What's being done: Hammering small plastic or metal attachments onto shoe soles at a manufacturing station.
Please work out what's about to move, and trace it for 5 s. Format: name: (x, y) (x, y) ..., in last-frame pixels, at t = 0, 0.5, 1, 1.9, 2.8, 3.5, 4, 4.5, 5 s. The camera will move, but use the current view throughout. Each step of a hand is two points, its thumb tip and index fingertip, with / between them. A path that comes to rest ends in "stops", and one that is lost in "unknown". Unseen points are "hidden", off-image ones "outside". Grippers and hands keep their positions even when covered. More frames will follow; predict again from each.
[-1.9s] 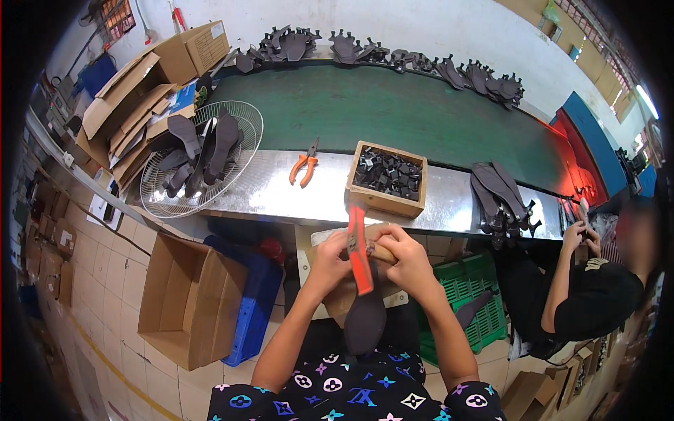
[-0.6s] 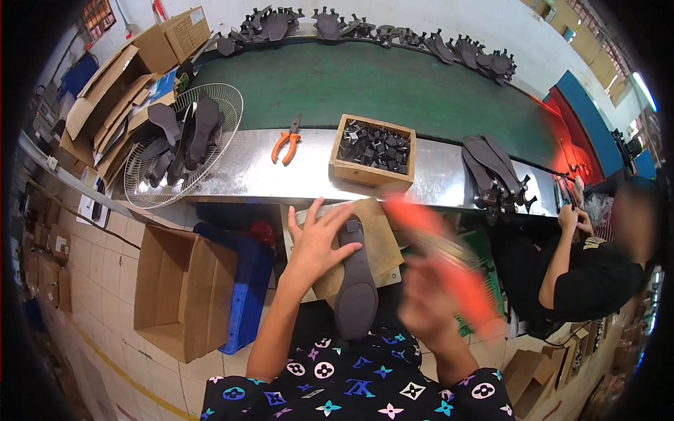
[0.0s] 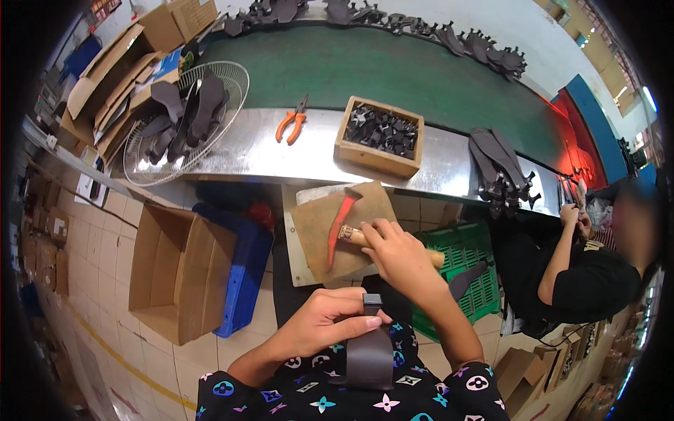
red-headed hammer with wooden handle: (363, 238) (361, 247) (361, 247) (361, 247) (450, 292) (471, 240) (457, 225) (419, 204) (381, 169)
dark grey heeled shoe sole: (370, 347) (360, 375) (189, 112) (205, 99) stops
dark grey heeled shoe sole: hidden hidden hidden (295, 209) (351, 255) stops
small black heel tip: (372, 300) (403, 346) hidden hidden hidden hidden hidden hidden hidden
small black heel tip: hidden hidden hidden hidden hidden (383, 130) (395, 216) (371, 217) (351, 194)
left hand: (373, 325)/(381, 322) (391, 362)/(404, 368) (136, 112)/(136, 114) (334, 216)/(340, 189) (367, 128)/(373, 120) (383, 122)/(385, 125) (381, 224)/(387, 217) (364, 219)/(365, 207) (349, 202)/(346, 190)
right hand: (370, 247)/(366, 223) (400, 355)/(393, 336) (472, 204)/(475, 199) (378, 217)/(359, 196) (433, 291)/(423, 299) (442, 242)/(438, 228) (404, 227)/(401, 201) (374, 227)/(376, 217) (362, 199)/(361, 193)

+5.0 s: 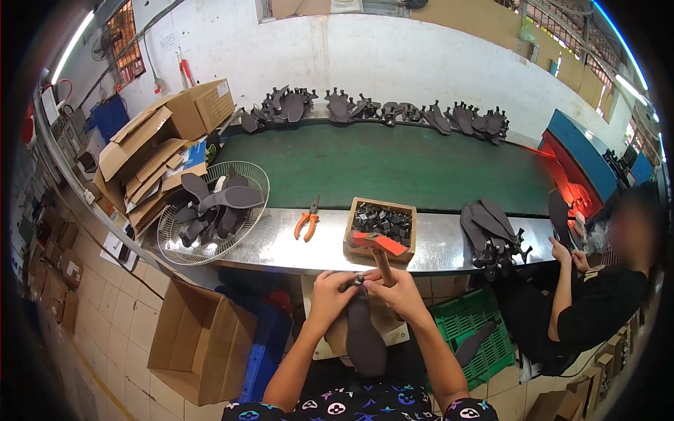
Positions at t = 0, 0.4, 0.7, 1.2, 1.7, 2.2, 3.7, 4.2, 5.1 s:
red-headed hammer with wooden handle: (381, 258) (370, 278) (354, 285) (382, 296) (442, 318) (368, 298) (366, 318) stops
dark grey heeled shoe sole: (363, 332) (370, 336) (371, 337) (369, 338) (369, 334) (372, 379) (235, 202) stops
small black heel tip: (359, 280) (360, 286) (359, 287) (358, 288) (359, 288) (380, 341) hidden hidden hidden
left hand: (358, 287)/(355, 277) (359, 294)/(356, 283) (360, 295)/(352, 273) (361, 295)/(359, 281) (362, 305)/(341, 266) (372, 354)/(376, 348) (365, 249)/(368, 230) (316, 258)/(314, 236) (360, 292)/(344, 261)
right hand: (367, 284)/(367, 279) (368, 290)/(365, 279) (369, 293)/(368, 280) (393, 325)/(392, 301) (400, 325)/(402, 300) (388, 317)/(381, 296) (337, 348)/(333, 311) (503, 244)/(511, 240) (385, 294)/(358, 269)

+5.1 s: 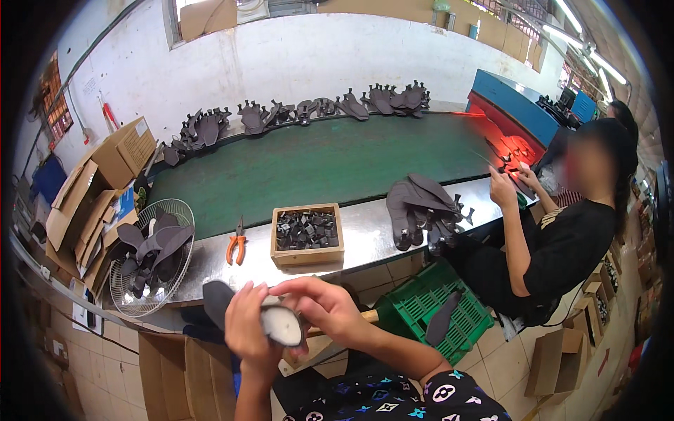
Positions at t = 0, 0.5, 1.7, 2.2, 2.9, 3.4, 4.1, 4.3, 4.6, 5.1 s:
red-headed hammer with wooden handle: (332, 326) (389, 324) (380, 294) (393, 285) (335, 280) (297, 294) (311, 285) (318, 312) (351, 323) (328, 306)
dark grey heeled shoe sole: (247, 314) (306, 335) (312, 345) (312, 345) (311, 340) (324, 347) stops
small black heel tip: hidden hidden (274, 229) (328, 303) (310, 301) (304, 302) (298, 303) stops
left hand: (287, 307)/(259, 283) (293, 309)/(270, 291) (269, 240)/(277, 223) (316, 309)/(304, 282) (298, 297)/(291, 284) (299, 311)/(293, 299) (298, 311)/(295, 300) (297, 312)/(294, 299) (302, 316)/(281, 287) (301, 317)/(296, 299)
right hand: (304, 307)/(279, 285) (388, 337)/(403, 338) (371, 299)/(367, 300) (353, 307)/(345, 296) (316, 305)/(315, 300) (303, 306)/(298, 296) (318, 313)/(313, 294) (329, 331)/(322, 308) (333, 338)/(321, 311) (336, 322)/(327, 302)

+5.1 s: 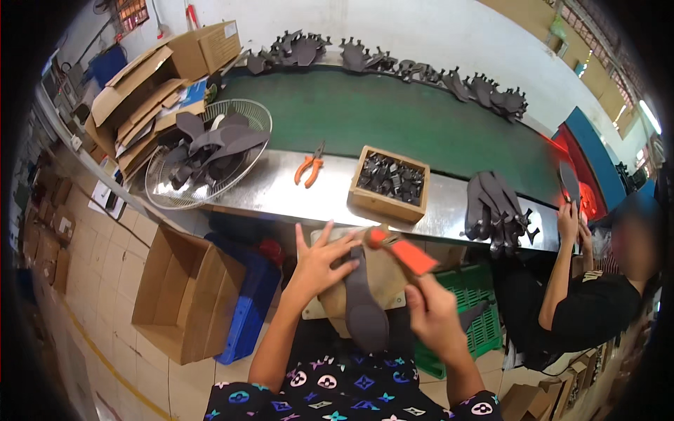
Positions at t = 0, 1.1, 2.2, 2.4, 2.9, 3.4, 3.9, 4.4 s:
red-headed hammer with wooden handle: (406, 263) (374, 288) (374, 288) (367, 285) (450, 339) (447, 310) (469, 257) (446, 270)
dark grey heeled shoe sole: (362, 301) (364, 376) (235, 144) stops
dark grey heeled shoe sole: hidden hidden (408, 259) (341, 267) (374, 293) (375, 305) stops
small black heel tip: hidden hidden hidden hidden hidden (359, 162) (427, 262) (400, 288)
left hand: (354, 264)/(356, 244) (378, 338)/(390, 331) (391, 255)/(381, 202) (342, 274)/(320, 236) (353, 220)/(346, 197) (362, 164)/(361, 157) (418, 276)/(422, 247) (386, 296)/(396, 280)
right hand: (406, 283)/(407, 259) (384, 333)/(369, 325) (445, 230)/(434, 221) (376, 287)/(384, 251) (434, 338)/(435, 346) (430, 314)/(427, 316) (433, 274)/(424, 255) (401, 294)/(398, 283)

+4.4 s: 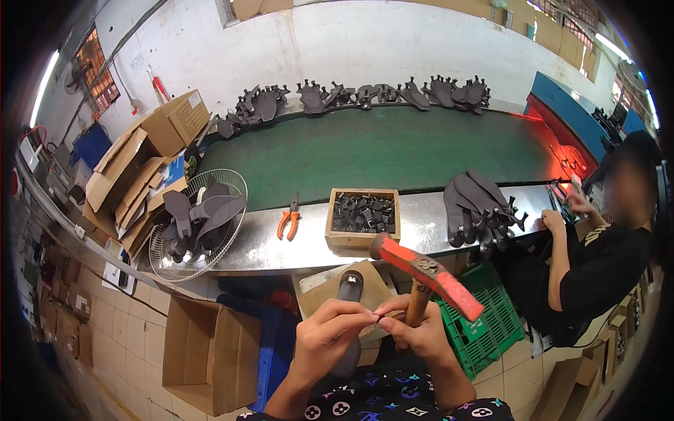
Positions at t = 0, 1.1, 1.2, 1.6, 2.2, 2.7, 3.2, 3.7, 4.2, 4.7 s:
red-headed hammer with wooden handle: (421, 289) (345, 275) (342, 279) (389, 255) (360, 290) (386, 287) (352, 316) stops
dark grey heeled shoe sole: (347, 321) (359, 332) (359, 334) (358, 331) (358, 329) (355, 337) (356, 394) outside (357, 385) (484, 320)
small black heel tip: (378, 317) hidden hidden (347, 282) (350, 296) (353, 308) (373, 362) (406, 419) (366, 361) hidden
left hand: (367, 326)/(369, 311) (350, 287)/(341, 281) (351, 288)/(340, 283) (348, 288)/(349, 275) (353, 298)/(321, 256) (355, 315)/(355, 304) (374, 379)/(386, 377) outside (370, 370)/(373, 357) (410, 324)/(390, 278)
right hand: (380, 321)/(377, 312) (352, 289)/(349, 277) (354, 288)/(350, 277) (376, 297)/(382, 273) (374, 318)/(374, 295) (392, 314)/(388, 286) (374, 367)/(360, 356) (401, 416)/(391, 402) (396, 391)/(367, 344) (495, 311)/(500, 306)

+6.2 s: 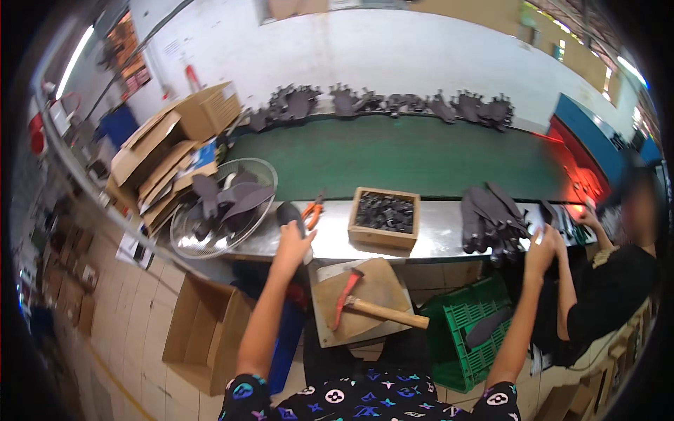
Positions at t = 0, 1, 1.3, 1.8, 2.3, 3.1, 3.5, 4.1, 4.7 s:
red-headed hammer with wooden handle: (366, 307) (366, 307) (366, 307) (427, 319) (467, 319) (461, 301) (459, 268) (448, 283) (435, 280)
dark grey heeled shoe sole: (292, 224) (220, 198) stops
dark grey heeled shoe sole: hidden (499, 167) (360, 260) (357, 290) (363, 296) stops
small black heel tip: hidden hidden hidden hidden hidden (377, 215) (400, 278) (386, 299) (388, 295)
left hand: (311, 232)/(293, 224) (257, 205)/(230, 177) (351, 292)/(342, 272) (350, 297)/(332, 274) (383, 225)/(386, 219) (376, 214)/(377, 212) (389, 288)/(396, 276) (382, 306)/(377, 306) (385, 307)/(380, 300)
right hand: (537, 226)/(545, 223) (503, 193)/(502, 178) (367, 305)/(364, 280) (427, 337)/(433, 324) (447, 324)/(445, 322) (441, 303)/(440, 295) (422, 285)/(414, 270) (402, 305)/(396, 295) (393, 304)/(392, 290)

